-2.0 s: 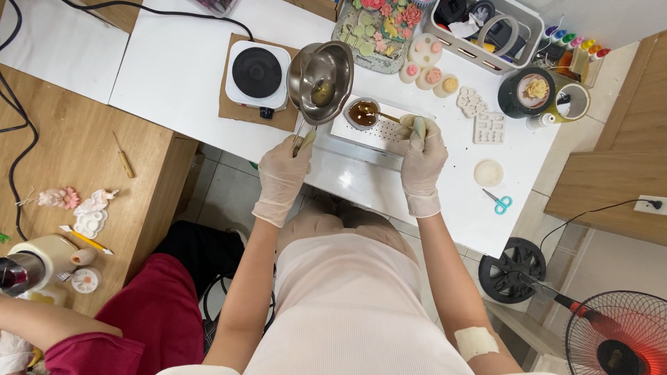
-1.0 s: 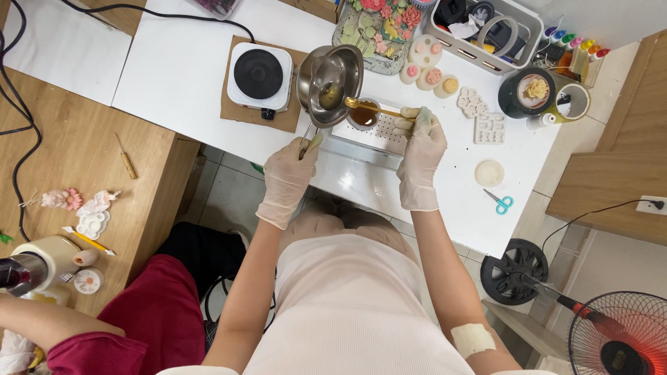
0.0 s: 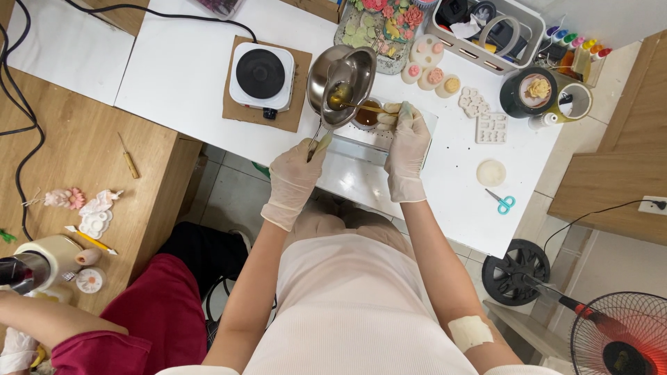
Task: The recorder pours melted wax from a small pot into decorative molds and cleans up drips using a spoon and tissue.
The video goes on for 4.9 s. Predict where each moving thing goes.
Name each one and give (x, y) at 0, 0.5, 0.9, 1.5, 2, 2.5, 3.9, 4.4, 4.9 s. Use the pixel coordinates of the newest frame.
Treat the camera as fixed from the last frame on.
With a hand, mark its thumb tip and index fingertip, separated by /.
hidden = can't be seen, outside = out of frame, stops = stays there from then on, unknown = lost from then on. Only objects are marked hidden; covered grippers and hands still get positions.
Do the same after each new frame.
small steel melting pot: (342, 84) (339, 86) (326, 83) (324, 82) (325, 81) (331, 82) (311, 116) (304, 116) (332, 126)
long gold spoon: (364, 107) (375, 106) (393, 113) (391, 118) (390, 117) (397, 105) (307, 135) (299, 133) (324, 143)
left hand: (315, 153)/(319, 146) (323, 152)/(320, 152) (318, 143)/(314, 155) (315, 143)/(311, 153) (319, 137)/(314, 155) (323, 140)/(318, 154) (308, 170)/(309, 186) (304, 172)/(307, 188) (329, 183)/(330, 195)
right hand: (407, 105)/(391, 108) (423, 107)/(407, 110) (439, 116)/(422, 117) (419, 123)/(412, 124) (416, 122)/(412, 126) (446, 110)/(428, 112) (333, 156)/(323, 153) (325, 157)/(315, 153) (351, 170)/(342, 164)

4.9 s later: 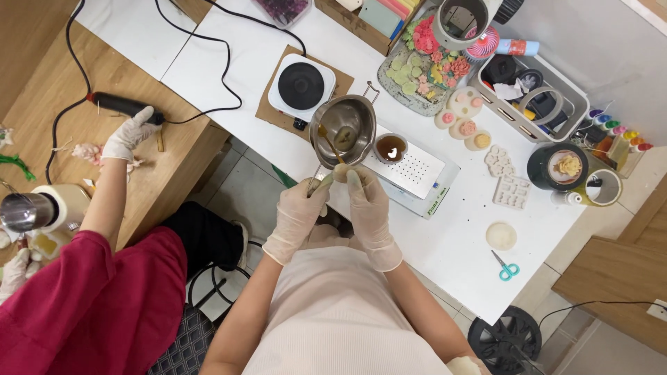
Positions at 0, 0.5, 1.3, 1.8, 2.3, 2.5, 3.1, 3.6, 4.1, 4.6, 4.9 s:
small steel melting pot: (343, 131) (354, 150) (330, 133) (309, 121) (303, 118) (304, 118) (306, 121) (312, 123) (315, 125) (321, 124) (325, 123)
long gold spoon: (331, 146) (367, 154) (356, 132) (343, 119) (340, 118) (340, 119) (335, 120) (335, 121) (338, 122) (342, 120) (346, 117)
left hand: (327, 184)/(325, 197) (343, 198)/(338, 214) (314, 181)/(310, 200) (297, 168)/(295, 189) (296, 163)/(293, 188) (295, 163)/(293, 188) (298, 163)/(294, 189) (302, 165)/(299, 187) stops
right hand: (350, 177)/(344, 170) (391, 181)/(380, 176) (386, 153)/(374, 157) (372, 136)/(362, 142) (368, 133)/(360, 139) (369, 133)/(361, 139) (362, 134)/(354, 142) (362, 134)/(353, 142) (363, 135)/(355, 143) (366, 134)/(360, 139) (372, 131)/(365, 137)

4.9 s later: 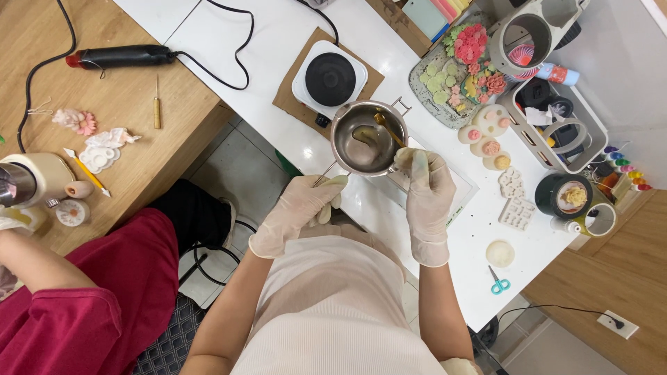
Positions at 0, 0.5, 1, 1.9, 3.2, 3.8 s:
small steel melting pot: (369, 138) (379, 139) (385, 141) (389, 125) (331, 101) (334, 95)
long gold spoon: (392, 133) (402, 134) (407, 133) (373, 155) (315, 132) (316, 120)
left hand: (343, 180)/(336, 202) (349, 183)/(338, 204) (353, 186)/(339, 206) (357, 175)/(353, 200) (317, 162)/(326, 175) (317, 147)/(320, 177)
right hand: (419, 155)/(407, 157) (430, 156)/(419, 155) (440, 151)/(428, 149) (368, 158)/(368, 143) (291, 166)/(287, 139) (524, 168)/(526, 156)

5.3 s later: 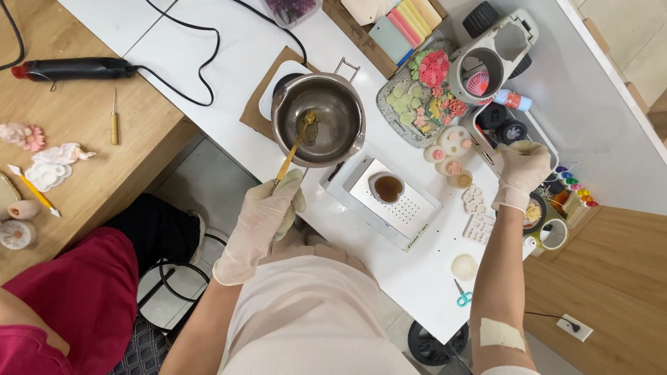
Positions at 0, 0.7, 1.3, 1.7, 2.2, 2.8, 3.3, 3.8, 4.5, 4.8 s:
small steel melting pot: (318, 120) (333, 139) (348, 151) (352, 167) (338, 175) (325, 183) (346, 206) (346, 211) stops
long gold spoon: (295, 147) (305, 161) (313, 174) (316, 185) (303, 193) (287, 200) (304, 219) stops
crumpled white tissue: hidden (463, 149) (469, 127) (434, 132) (435, 144) (411, 170) (392, 191) (375, 215) (372, 217) (370, 202)
left hand: (295, 175)/(298, 205) (296, 188)/(292, 222) (310, 202)/(297, 234) (310, 212)/(295, 246) (298, 219)/(281, 257) (284, 222)/(268, 262) (297, 243)/(273, 280) (294, 247)/(268, 284) (290, 249)/(268, 284) (297, 247)/(273, 284)
right hand: (505, 145)/(515, 147) (470, 155)/(482, 147) (463, 136)/(463, 114) (450, 151)/(435, 122) (430, 154)/(435, 142) (401, 176)/(381, 164) (392, 196)/(389, 189) (393, 227)/(385, 207) (380, 216)/(372, 208) (390, 219)/(386, 214)

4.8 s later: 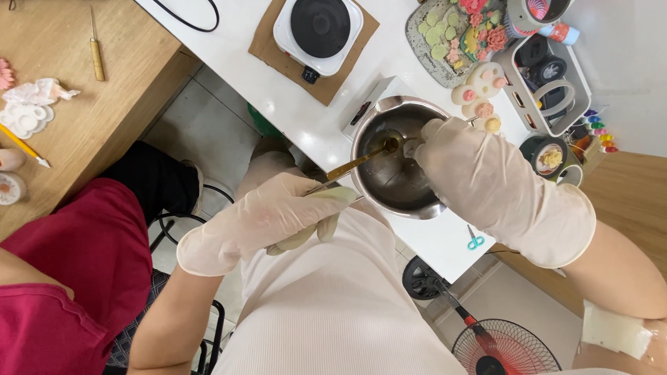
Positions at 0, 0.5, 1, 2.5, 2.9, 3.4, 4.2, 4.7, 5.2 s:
small steel melting pot: (406, 156) (419, 165) (410, 151) (411, 144) (408, 144) (409, 152) (378, 126) (358, 97) (332, 42)
long gold spoon: (360, 161) (368, 167) (361, 157) (360, 154) (360, 152) (359, 162) (333, 137) (318, 113) (320, 65)
crumpled white tissue: (412, 149) (421, 173) hidden hidden hidden hidden (434, 175) (499, 145) (499, 129)
left hand: (351, 194)/(324, 233) (353, 202)/(324, 240) (352, 194)/(323, 232) (356, 190)/(327, 229) (359, 193)/(326, 228) (358, 197)/(320, 233) (325, 182)/(304, 215) (316, 157)/(302, 189) (322, 102)/(316, 126)
right hand: (443, 165)/(438, 160) (461, 171)/(439, 147) (448, 167)/(431, 159) (425, 175)/(405, 145) (403, 179)/(382, 149) (390, 186)/(399, 169) (440, 174)/(484, 140) (505, 149)/(515, 134) (498, 144)/(501, 117)

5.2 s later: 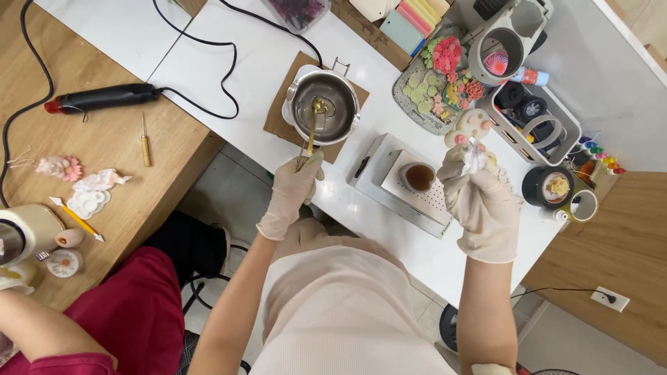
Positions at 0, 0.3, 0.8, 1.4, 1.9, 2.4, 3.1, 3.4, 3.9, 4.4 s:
small steel melting pot: (322, 107) (320, 103) (328, 97) (315, 86) (314, 100) stops
long gold spoon: (314, 128) (317, 122) (325, 116) (314, 106) (315, 114) stops
crumpled white tissue: (473, 158) (468, 168) (497, 178) (513, 184) (494, 213) (514, 272) (359, 276) (352, 296) (379, 297) (384, 315)
left hand: (320, 157)/(318, 177) (320, 148)/(319, 168) (323, 140)/(322, 156) (307, 145)/(302, 143) (262, 170)/(254, 167) (278, 228)/(269, 223) (291, 283)/(292, 275) (334, 320)/(328, 300) (370, 303)/(368, 288) (371, 311)/(374, 304)
right hand: (475, 172)/(473, 147) (470, 182)/(469, 153) (487, 188)/(487, 161) (511, 199)/(517, 171) (495, 225)/(513, 222) (523, 270)/(509, 260) (363, 281)/(386, 288) (357, 302)/(374, 320) (385, 318)/(399, 338) (392, 326)/(408, 359)

